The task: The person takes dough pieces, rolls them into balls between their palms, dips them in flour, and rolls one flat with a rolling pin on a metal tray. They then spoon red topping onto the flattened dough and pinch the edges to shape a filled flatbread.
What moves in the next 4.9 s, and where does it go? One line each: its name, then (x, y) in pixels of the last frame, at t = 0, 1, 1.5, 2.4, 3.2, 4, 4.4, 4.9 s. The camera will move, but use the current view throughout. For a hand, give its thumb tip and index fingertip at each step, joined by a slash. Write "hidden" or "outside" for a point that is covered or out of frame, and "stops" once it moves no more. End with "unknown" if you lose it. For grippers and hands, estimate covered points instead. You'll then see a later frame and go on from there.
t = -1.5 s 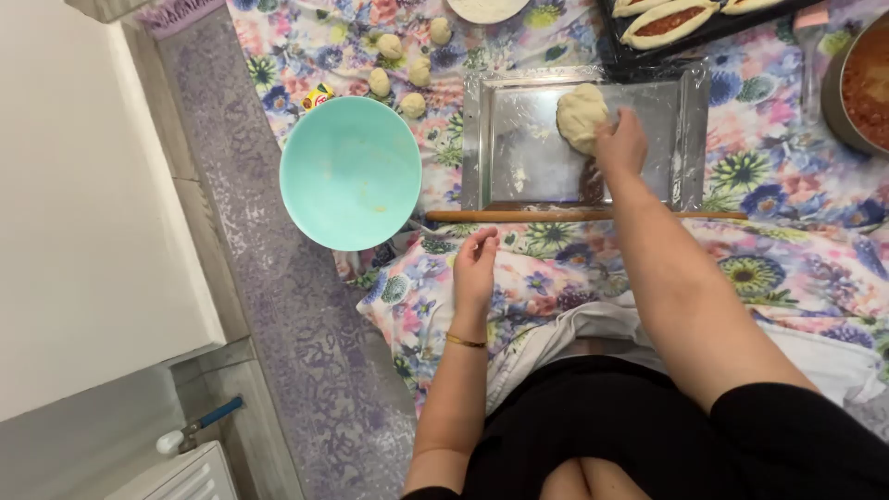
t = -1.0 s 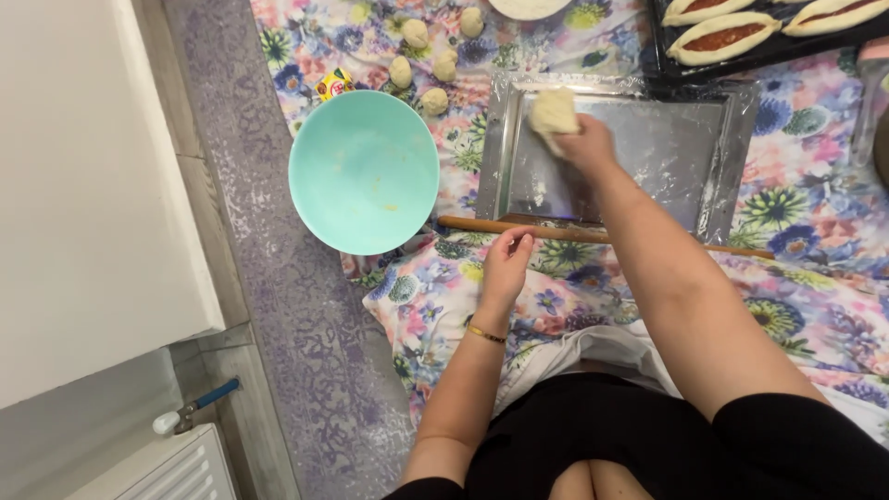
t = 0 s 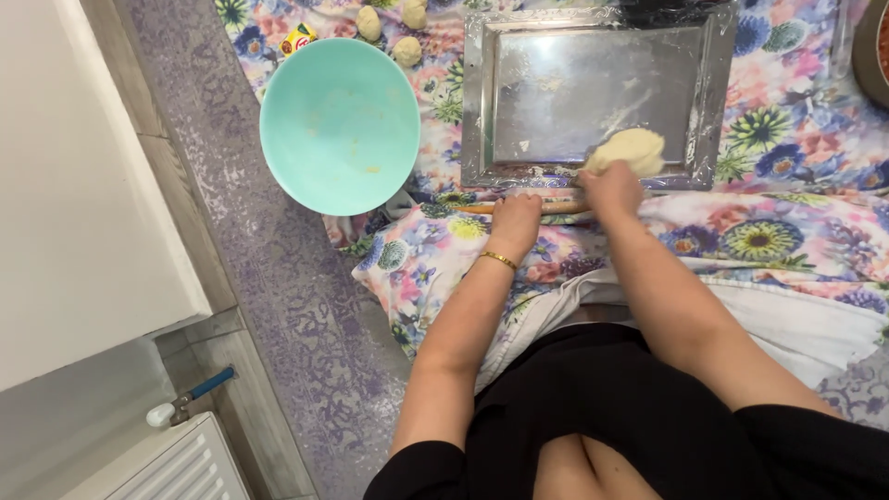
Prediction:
large dough lump: (628, 153) (519, 121) (573, 46) (583, 76) (497, 5) (564, 108) (599, 100) (599, 105)
left hand: (531, 211)/(533, 209) (533, 213)/(534, 212) (531, 210)/(533, 212) (469, 133)/(467, 140) (481, 144)/(472, 148) (564, 103)/(569, 84) (604, 114)/(588, 82) (603, 131)/(573, 47)
right hand: (580, 175)/(606, 178) (511, 153)/(512, 109) (548, 58)/(572, 33) (579, 100)/(596, 59) (497, 12)/outside (579, 108)/(576, 70) (606, 98)/(610, 68) (594, 101)/(582, 88)

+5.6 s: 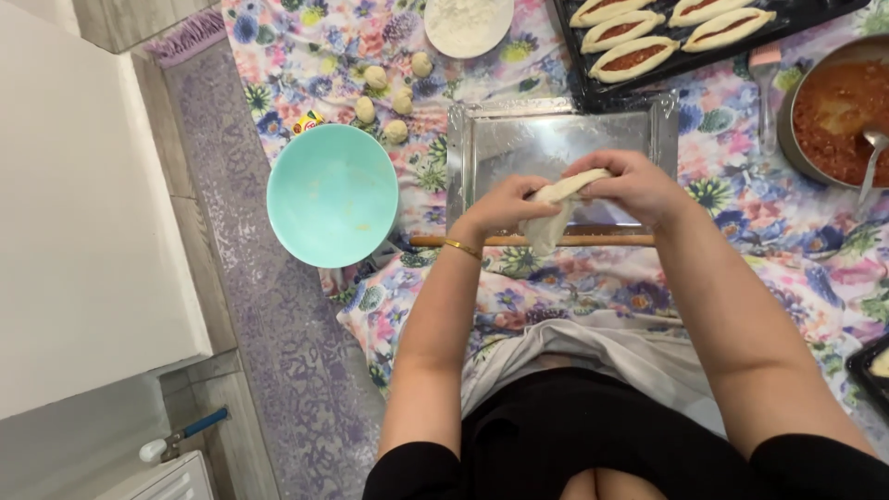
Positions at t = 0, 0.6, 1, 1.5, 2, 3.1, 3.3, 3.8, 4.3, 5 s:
large dough lump: (556, 208) (553, 200) (506, 230) (509, 219) (512, 206) (512, 206) (512, 206) (512, 206) (512, 206) (530, 214)
small dough ball: hidden hidden (600, 179) (543, 175) hidden hidden hidden (485, 186) (335, 87) (341, 81)
left hand: (556, 214)/(563, 202) (562, 216)/(558, 184) (565, 219)/(544, 169) (556, 186)/(542, 162) (571, 273)/(578, 210) (512, 225)/(542, 199) (497, 218)/(534, 189) (478, 173)/(481, 167) (338, 85)/(329, 89) (400, 174)/(398, 159)
right hand: (584, 193)/(569, 175) (549, 208)/(547, 193) (628, 168)/(592, 151) (634, 168)/(593, 160) (578, 241)/(580, 185) (498, 290)/(476, 248) (534, 234)/(529, 193) (587, 161)/(596, 124) (585, 206)/(590, 184) (535, 234)/(550, 226)

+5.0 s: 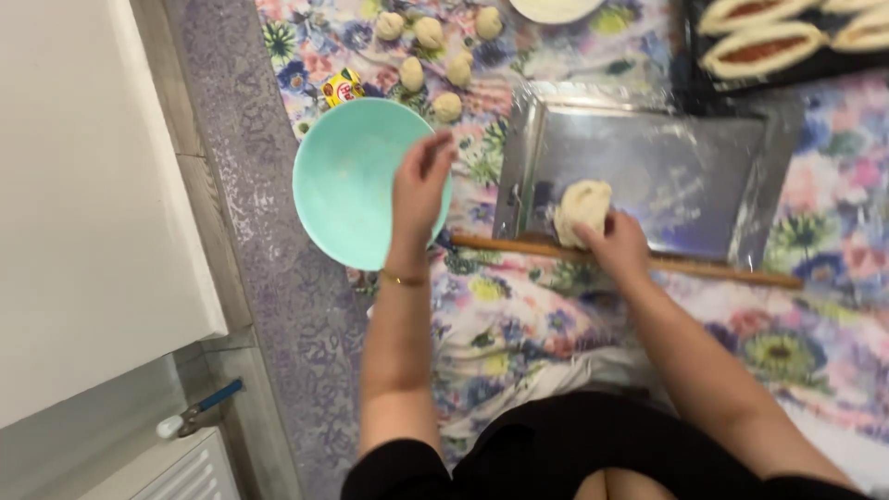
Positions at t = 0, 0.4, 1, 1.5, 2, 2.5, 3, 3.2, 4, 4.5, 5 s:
large dough lump: (582, 212) (597, 215) (628, 297) (637, 297) (670, 308) (621, 318) (641, 319) (634, 335) (660, 272) (611, 247) (614, 239)
small dough ball: hidden hidden hidden hidden hidden hidden hidden hidden hidden (719, 196) (637, 223)
left hand: (449, 154)/(447, 135) (518, 273)/(523, 258) (604, 244)/(604, 219) (602, 240)/(606, 219) (598, 275)/(560, 216) (639, 283)/(653, 277) (637, 285)/(661, 284) (642, 280)/(659, 299) (663, 291)/(661, 274) (628, 192)/(631, 217) (654, 239)/(643, 192)
right hand: (576, 229)/(591, 221) (607, 196)/(616, 174) (632, 296)/(643, 237) (644, 337)/(657, 241) (671, 281)/(658, 255) (646, 358)/(632, 277) (685, 315)/(668, 255) (647, 379)/(638, 283) (680, 272)/(671, 256) (791, 215)/(743, 174) (777, 246)/(690, 190)

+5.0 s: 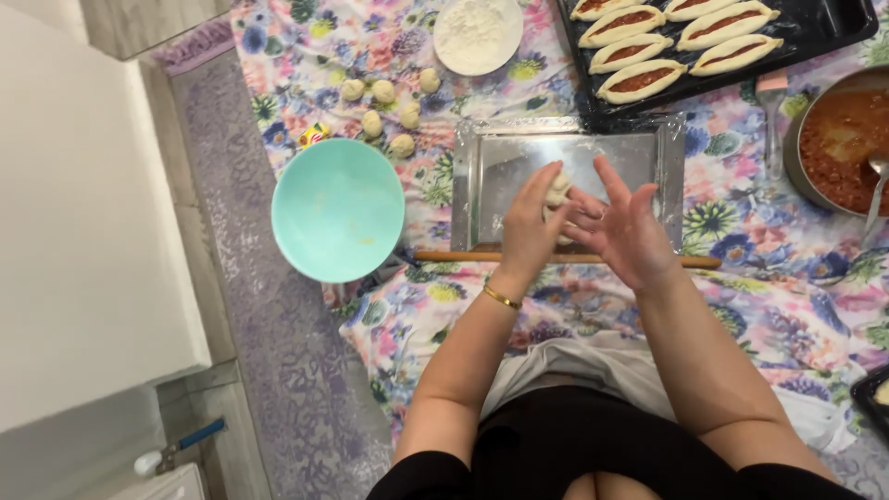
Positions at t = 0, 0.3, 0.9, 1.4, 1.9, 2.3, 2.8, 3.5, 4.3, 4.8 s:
small dough ball: (557, 189) (531, 206) hidden hidden hidden (530, 292) (495, 227) (375, 52) (384, 73) (384, 73)
left hand: (573, 202)/(556, 162) (528, 189)/(543, 172) (528, 215)/(557, 179) (516, 232)/(535, 201) (533, 220)/(563, 200) (522, 237)/(550, 212) (488, 209)/(497, 202) (384, 54)/(369, 53) (483, 229)/(489, 223) (491, 288)/(498, 285)
right hand: (658, 184)/(597, 159) (640, 179)/(610, 155) (550, 250)/(560, 194) (513, 299)/(506, 247) (540, 229)/(546, 179) (533, 249)/(538, 200) (590, 168)/(601, 136) (611, 196)/(618, 176) (578, 237)/(590, 227) (569, 210)/(580, 200)

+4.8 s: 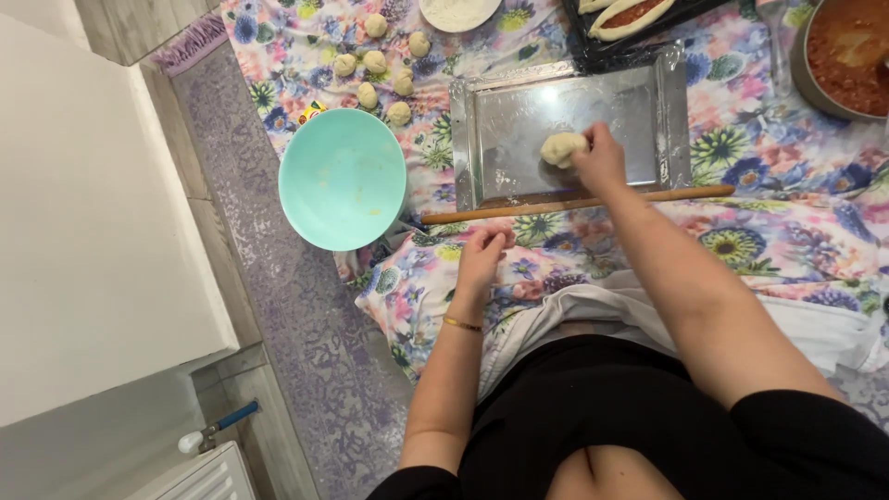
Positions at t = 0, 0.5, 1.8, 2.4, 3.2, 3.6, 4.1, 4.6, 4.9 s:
large dough lump: (563, 149) (597, 199) (589, 270) (583, 269) (558, 229) (542, 200) (524, 169) stops
small dough ball: hidden hidden hidden hidden (673, 146) (616, 164) (586, 186) (587, 223) (587, 230)
left hand: (503, 237)/(509, 233) (574, 208)/(575, 178) (588, 232)/(615, 226) (591, 226)/(612, 230) (567, 199)/(570, 196) (541, 173)/(550, 150) (580, 184)/(578, 169) (571, 206)/(591, 194) (507, 240)/(540, 189)
right hand: (574, 151)/(585, 139) (616, 184)/(598, 171) (609, 248)/(597, 219) (594, 273)/(575, 216) (694, 134)/(675, 124) (674, 146)/(652, 131) (658, 171)/(643, 133) (667, 223)/(645, 168) (548, 329)/(535, 264)

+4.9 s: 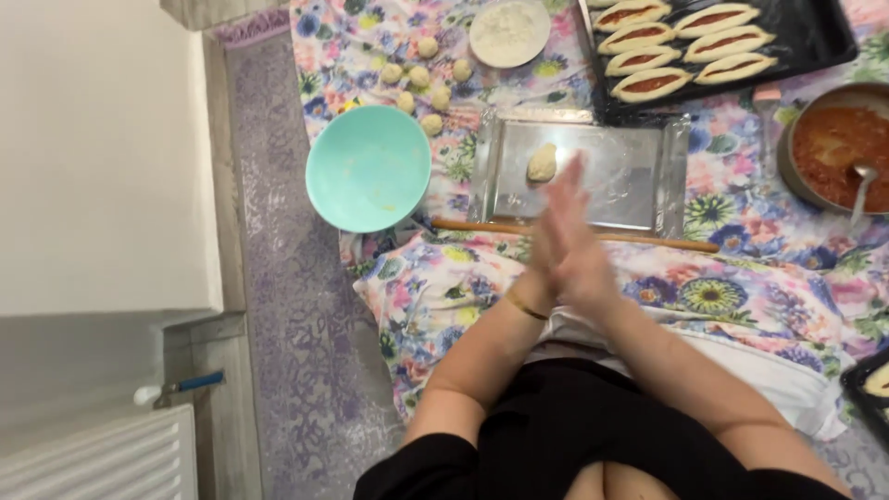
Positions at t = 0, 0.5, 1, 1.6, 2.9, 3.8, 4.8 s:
small dough ball: (595, 202) (595, 209) (568, 243) hidden hidden hidden (567, 216)
left hand: (523, 187)/(561, 153) (592, 218)/(620, 214) (559, 205)/(594, 177) (588, 218)/(621, 205) (552, 202)/(589, 176) (532, 188)/(604, 167) (562, 187)/(588, 163)
right hand: (549, 260)/(549, 200) (598, 194)/(592, 183) (575, 229)/(575, 181) (596, 201)/(614, 154) (530, 264)/(528, 212) (559, 215)/(564, 205) (645, 240)/(614, 204)

